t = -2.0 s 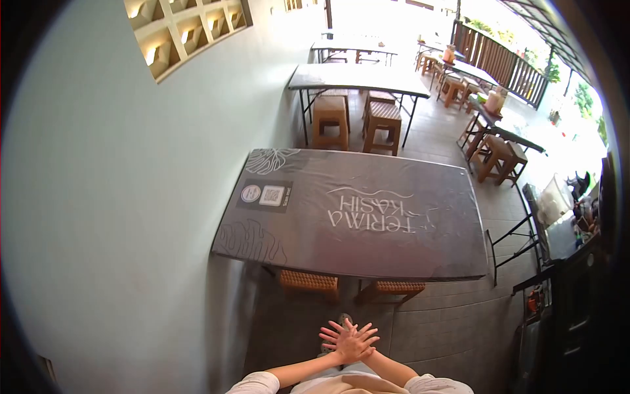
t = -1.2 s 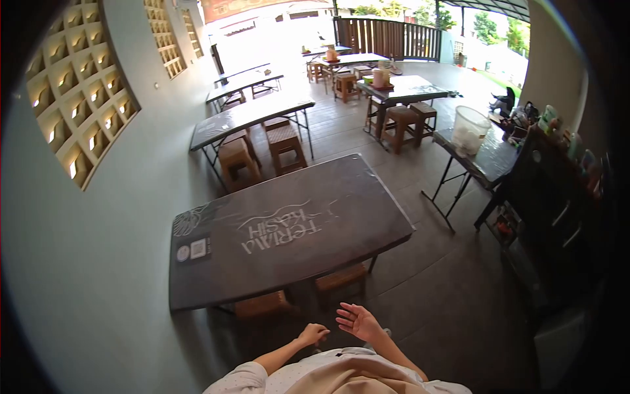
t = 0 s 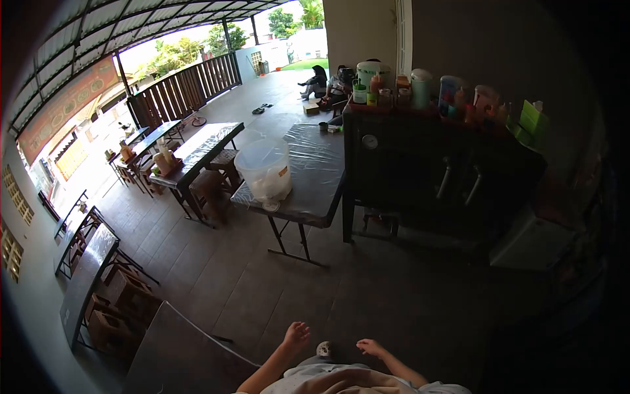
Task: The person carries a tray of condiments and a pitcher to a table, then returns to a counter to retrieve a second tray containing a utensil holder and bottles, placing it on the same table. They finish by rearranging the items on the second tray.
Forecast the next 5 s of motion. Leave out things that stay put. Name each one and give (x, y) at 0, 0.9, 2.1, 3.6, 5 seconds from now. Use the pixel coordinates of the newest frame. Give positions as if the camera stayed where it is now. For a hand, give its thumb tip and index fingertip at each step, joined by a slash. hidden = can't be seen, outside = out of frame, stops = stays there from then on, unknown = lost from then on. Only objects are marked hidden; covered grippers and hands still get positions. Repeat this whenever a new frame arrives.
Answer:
red condiment tray with green-lidded bottles: (371, 96) (374, 88) (370, 85) (355, 95) outside
left hand: (300, 322)/(305, 322) (350, 102)/(347, 105) (359, 111)/(357, 115) (307, 122)/(315, 117) outside
right hand: (356, 342)/(356, 341) (394, 109)/(395, 111) (378, 115)/(383, 118) (373, 134)/(369, 131) (245, 383)/(234, 387)

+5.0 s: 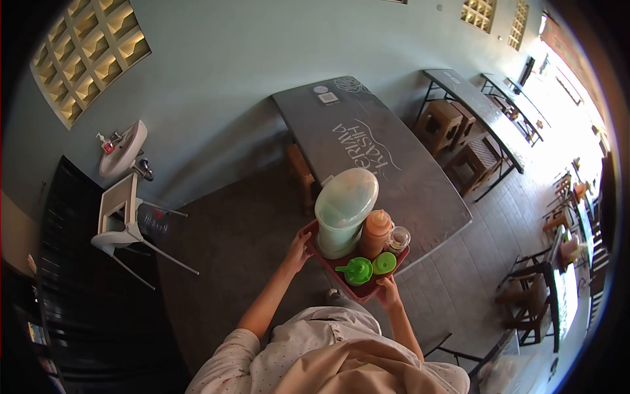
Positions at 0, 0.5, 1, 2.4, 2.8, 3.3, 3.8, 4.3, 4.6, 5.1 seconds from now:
red condiment tray with green-lidded bottles: (356, 254) (328, 175) (306, 129) (322, 82) stops
left hand: (310, 231)/(313, 225) (298, 172)/(299, 168) (288, 132)/(290, 129) (308, 87)/(309, 85) (309, 84)/(309, 83) (309, 85)/(310, 83) (306, 83)/(307, 84) (305, 85)/(306, 86) (302, 84)/(303, 86) (276, 99)/(271, 98)
right hand: (379, 281)/(380, 264) (347, 208)/(347, 197) (318, 156)/(324, 149) (331, 102)/(336, 102) (332, 95)/(337, 94) stops

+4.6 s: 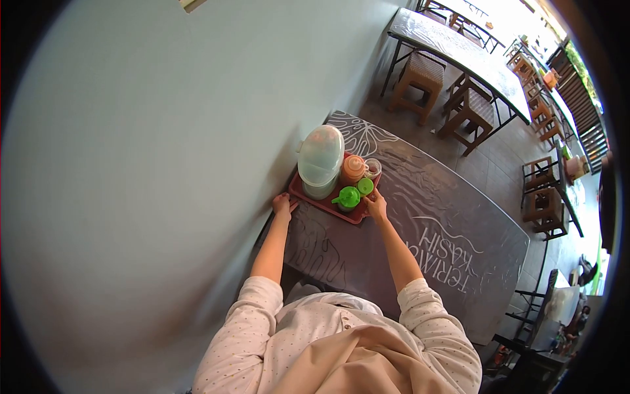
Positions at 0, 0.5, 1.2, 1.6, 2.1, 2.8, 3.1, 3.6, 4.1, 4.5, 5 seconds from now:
left hand: (287, 193)/(289, 193) (269, 246)/(258, 248) (271, 245)/(270, 248) (271, 245)/(270, 247) (270, 244)/(270, 247) (292, 237)/(275, 231) (306, 239)/(292, 231) (301, 248)/(289, 239) (374, 309)/(389, 298) (428, 335)/(435, 325) (468, 370)/(471, 369)
right hand: (365, 197)/(369, 185) (366, 202)/(373, 194) (362, 208)/(365, 200) (357, 208)/(362, 201) (360, 207)/(361, 201) (348, 220)/(363, 201) (334, 208)/(354, 196) (345, 215)/(371, 207) (378, 256)/(364, 250) (459, 348)/(454, 338) outside

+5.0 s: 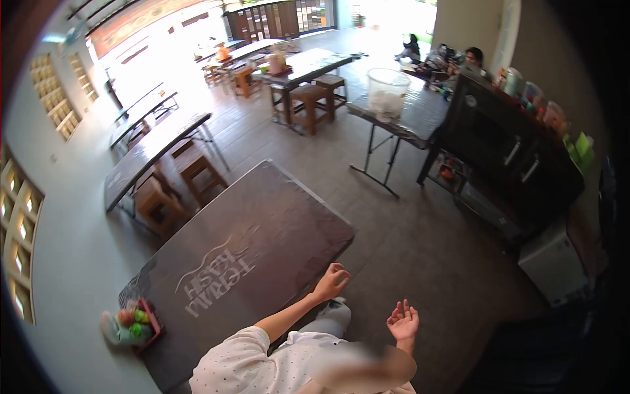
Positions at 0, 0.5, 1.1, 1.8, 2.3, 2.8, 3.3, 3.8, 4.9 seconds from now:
left hand: (346, 281)/(348, 276) (391, 200)/(391, 199) (496, 110)/(496, 109) (509, 94)/(508, 93) (509, 97)/(507, 95) (510, 101)/(510, 100) (499, 81)/(496, 74) (500, 86)/(498, 77) (501, 87)/(499, 78)
right hand: (412, 306)/(407, 299) (464, 197)/(458, 194) (504, 160)/(500, 158) (510, 131)/(506, 129) (513, 114)/(508, 112) (516, 105)/(510, 102) stops

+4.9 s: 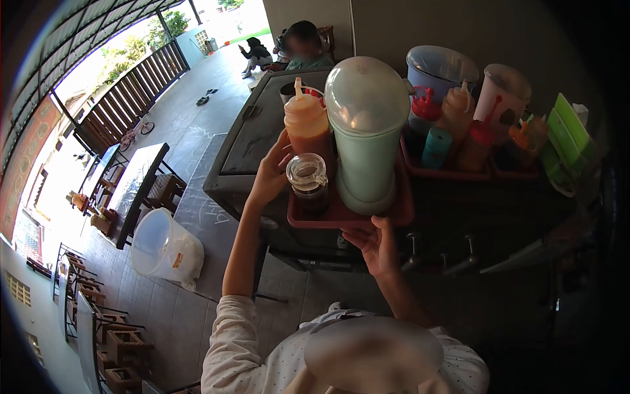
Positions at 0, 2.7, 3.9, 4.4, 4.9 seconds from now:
red condiment tray with utensil holder and red-capped bottle: (350, 179) outside (102, 370) (93, 374) (92, 380)
right hand: (377, 217)/(361, 211) (176, 381)/(172, 383) (96, 354)/(100, 361) (85, 359)/(89, 364) (83, 367)/(87, 372)

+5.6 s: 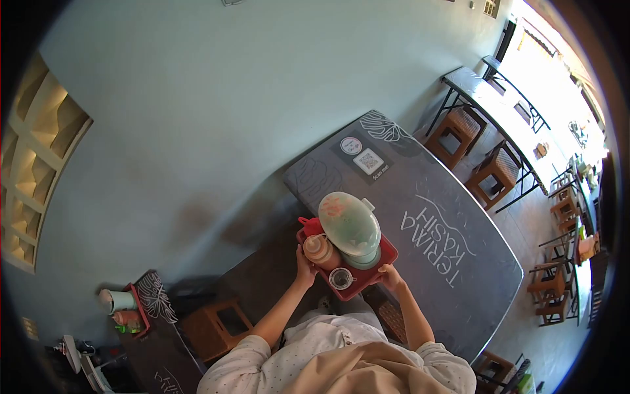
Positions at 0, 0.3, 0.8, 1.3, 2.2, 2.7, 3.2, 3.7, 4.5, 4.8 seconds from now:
red condiment tray with utensil holder and red-capped bottle: (346, 254) (356, 225) (358, 208) (359, 204) (359, 204) (359, 204) (359, 204) (359, 204) (358, 201) (359, 184)
grey folding table with Terima Kasih print: (418, 229) (418, 229) (418, 229) (408, 218) (407, 216) (407, 211) (407, 214) (406, 214) (404, 203) (404, 203)
left hand: (297, 245)/(317, 241) (312, 211)/(331, 207) (315, 184)/(330, 202) (294, 181)/(298, 194) (293, 177)/(296, 192) (292, 177)/(298, 190) (292, 174)/(296, 189) (292, 173)/(298, 187) (334, 175)/(332, 177) (327, 177)/(326, 178)
right hand: (381, 268)/(371, 264) (384, 236)/(376, 233) (386, 220)/(383, 219) (394, 287)/(383, 285) (391, 283)/(383, 282) unknown

